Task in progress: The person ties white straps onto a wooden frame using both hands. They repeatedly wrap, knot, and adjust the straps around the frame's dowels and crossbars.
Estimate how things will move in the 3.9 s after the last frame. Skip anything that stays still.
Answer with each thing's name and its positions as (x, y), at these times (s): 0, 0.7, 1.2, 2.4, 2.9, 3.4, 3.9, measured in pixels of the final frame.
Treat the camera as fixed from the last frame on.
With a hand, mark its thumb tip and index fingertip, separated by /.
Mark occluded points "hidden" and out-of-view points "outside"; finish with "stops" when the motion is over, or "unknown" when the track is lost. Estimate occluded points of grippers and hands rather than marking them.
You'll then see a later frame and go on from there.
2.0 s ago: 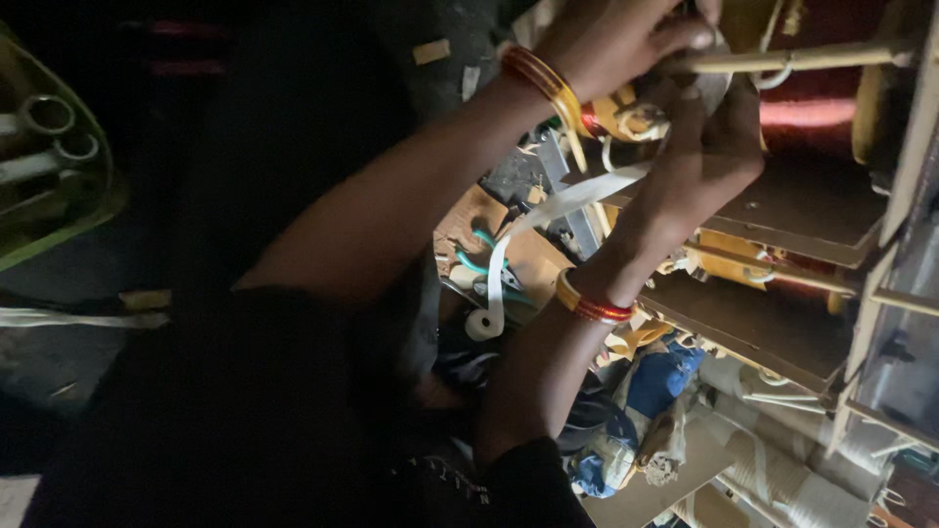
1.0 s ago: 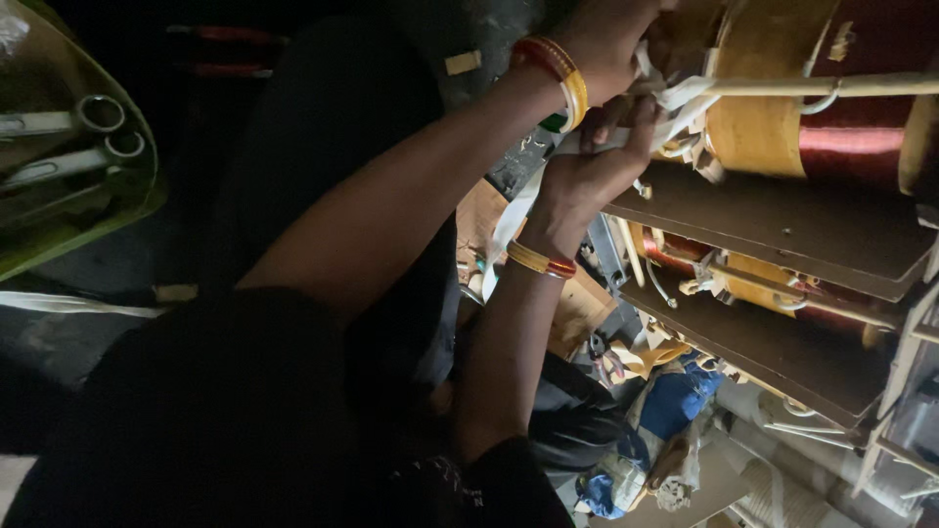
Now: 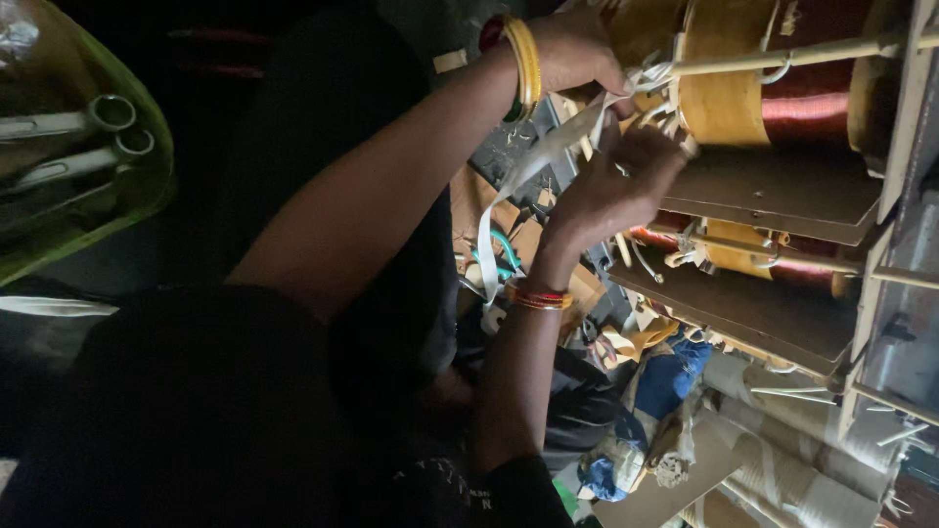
white cloth strap unwinding from a roll: (546, 150) (525, 179) (514, 174) (485, 158) (543, 144) (548, 145) (532, 133)
left hand: (627, 95)/(623, 94) (640, 72)/(634, 89) (616, 89)/(614, 85) (624, 78)/(603, 64) (650, 105)/(639, 93) (616, 72)/(620, 64) (625, 76)/(623, 48)
right hand: (604, 121)/(626, 114) (623, 85)/(598, 83) (639, 105)/(618, 92) (680, 104)/(661, 104) (637, 100)/(640, 74) (653, 93)/(654, 79) (642, 87)/(640, 79)

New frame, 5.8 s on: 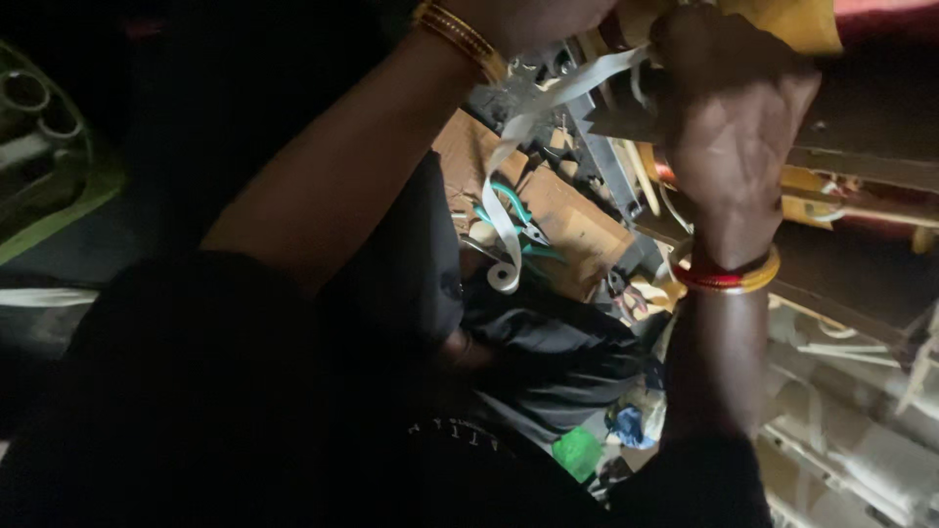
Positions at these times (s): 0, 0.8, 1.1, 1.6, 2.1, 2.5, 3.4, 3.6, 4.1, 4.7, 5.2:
white cloth strap unwinding from a roll: (540, 106) (507, 195) (497, 221) (506, 212) (485, 203) (489, 178) (483, 192) (491, 265) (708, 218) (769, 184) (650, 198)
teal-handled cutting pliers: (537, 257) (537, 257) (532, 273) (582, 197) (624, 87) (639, 60) (573, 190) (547, 246) stops
right hand: (690, 91)/(701, 27) (530, 261)/(549, 249) (534, 278)/(539, 244) (582, 216)/(582, 196) (599, 110)/(599, 91) (601, 80)/(600, 66) (564, 196)/(597, 166) (629, 206)/(653, 162) outside outside outside

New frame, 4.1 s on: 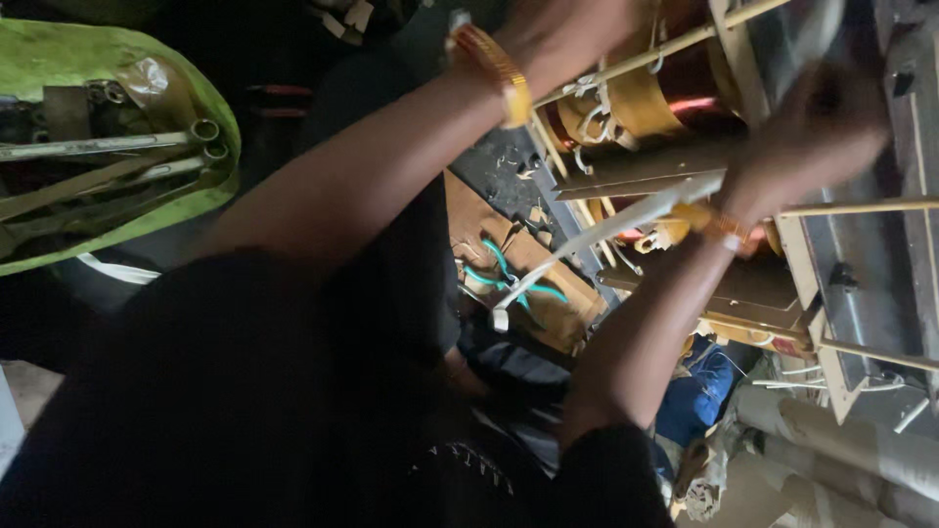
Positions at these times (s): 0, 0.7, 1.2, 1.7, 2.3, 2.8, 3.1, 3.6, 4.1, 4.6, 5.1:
white cloth strap unwinding from a roll: (624, 220) (654, 193) (588, 216) (572, 173) (595, 188) (595, 168) (576, 159) (566, 171) (546, 172) (481, 218) (485, 212)
left hand: (651, 5)/(641, 15) (733, 11)/(713, 27) (648, 49)/(632, 58) unknown
right hand: (828, 50)/(815, 34) (781, 20)/outside (697, 58)/(713, 57) (705, 29)/(688, 30) (706, 74)/(709, 62) (662, 94)/(636, 102) (678, 82)/(682, 75) (718, 22)/(679, 45) (710, 45)/(681, 84) (806, 18)/(786, 62) (732, 32)/(728, 46)

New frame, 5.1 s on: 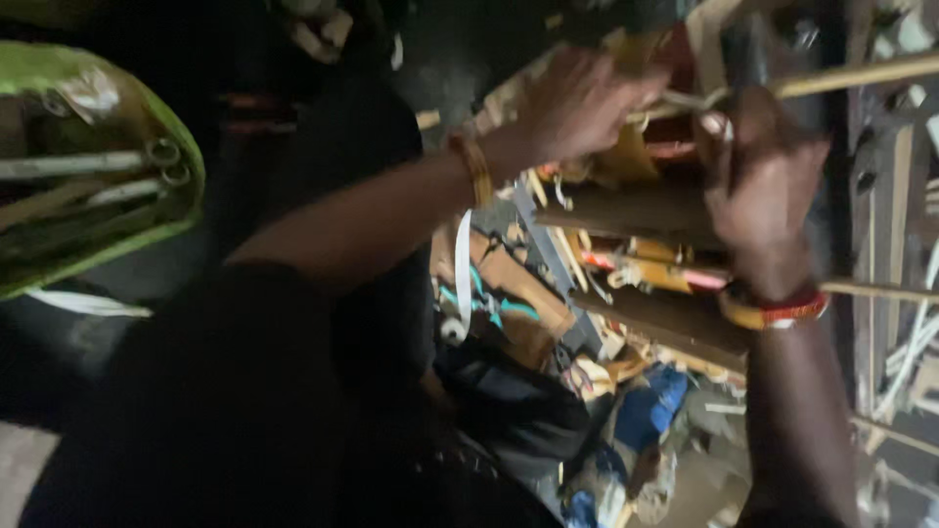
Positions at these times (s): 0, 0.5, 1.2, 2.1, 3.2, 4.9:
white cloth strap unwinding from a roll: (464, 252) (621, 225) (656, 154) (567, 179) (573, 225) (474, 294)
teal-handled cutting pliers: (500, 308) (500, 308) (500, 308) (500, 308) (500, 308) (623, 235)
left hand: (623, 99)/(647, 89) (715, 116)/(719, 104) (671, 110)/(699, 70) (678, 127)/(682, 107) (680, 118)/(675, 121) (678, 115)/(665, 120)
right hand: (717, 110)/(711, 121) (708, 140)/(694, 119) (703, 129)/(701, 128) (703, 147)/(727, 132) (698, 190)/(708, 172) (597, 237)/(592, 235)

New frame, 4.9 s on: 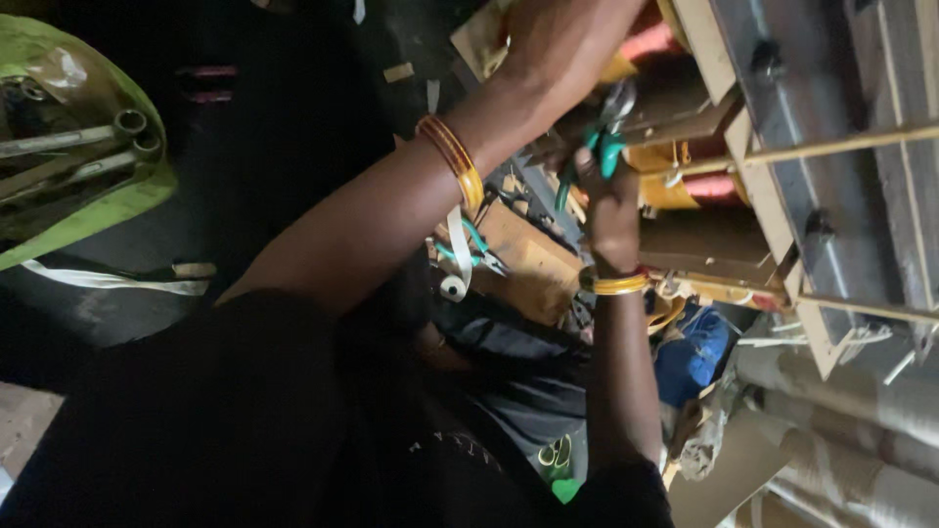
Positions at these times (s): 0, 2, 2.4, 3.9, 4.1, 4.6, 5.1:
white cloth strap unwinding from a roll: (458, 235) (461, 145) hidden (532, 197) (527, 201) (566, 176) (555, 190)
teal-handled cutting pliers: (603, 142) (629, 40) (518, 213) (511, 248) stops
left hand: outside/(634, 5) outside unknown
right hand: (577, 152)/(574, 154) (593, 35)/(589, 55) (497, 221)/(512, 228) (645, 142)/(654, 135) (644, 144)/(655, 132) (630, 164)/(650, 146) (629, 172)/(667, 155)

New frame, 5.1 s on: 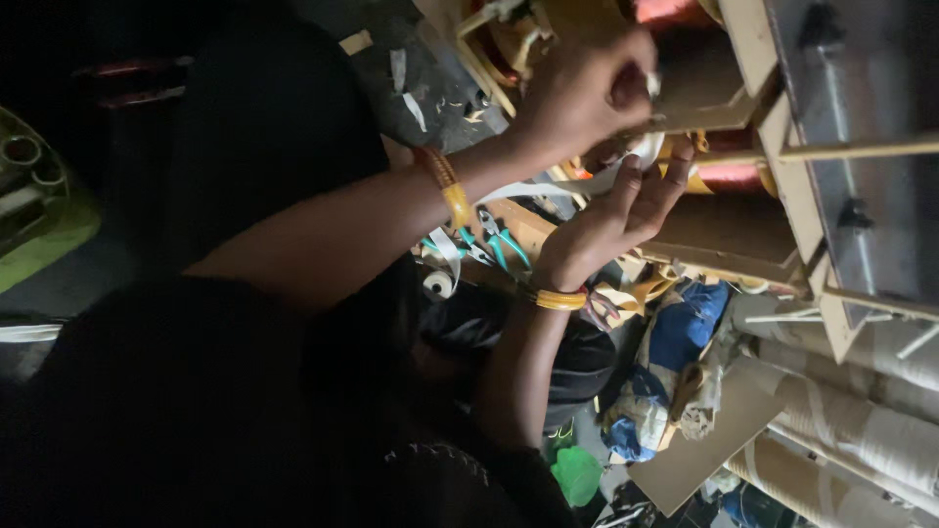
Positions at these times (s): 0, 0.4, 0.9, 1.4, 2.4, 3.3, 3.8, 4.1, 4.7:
white cloth strap unwinding from a roll: (550, 188) (457, 270) (455, 247) (461, 247) (433, 204) (459, 247) (602, 193) (592, 168) (558, 205)
left hand: (645, 95)/(637, 78) (608, 164)/(612, 151) (624, 134)/(605, 127) (622, 127)/(615, 126) (587, 123)/(583, 125) (642, 190)/(656, 175) (608, 140)/(616, 124) (614, 138)/(652, 99) (624, 103)/(627, 89)
right hand: (637, 166)/(680, 141) (611, 164)/(640, 141) (620, 175)/(609, 164) (643, 145)/(623, 131) (632, 180)/(629, 165) (632, 167)/(640, 144) (632, 158)/(646, 147) (631, 135)/(640, 126) (642, 180)/(644, 170)

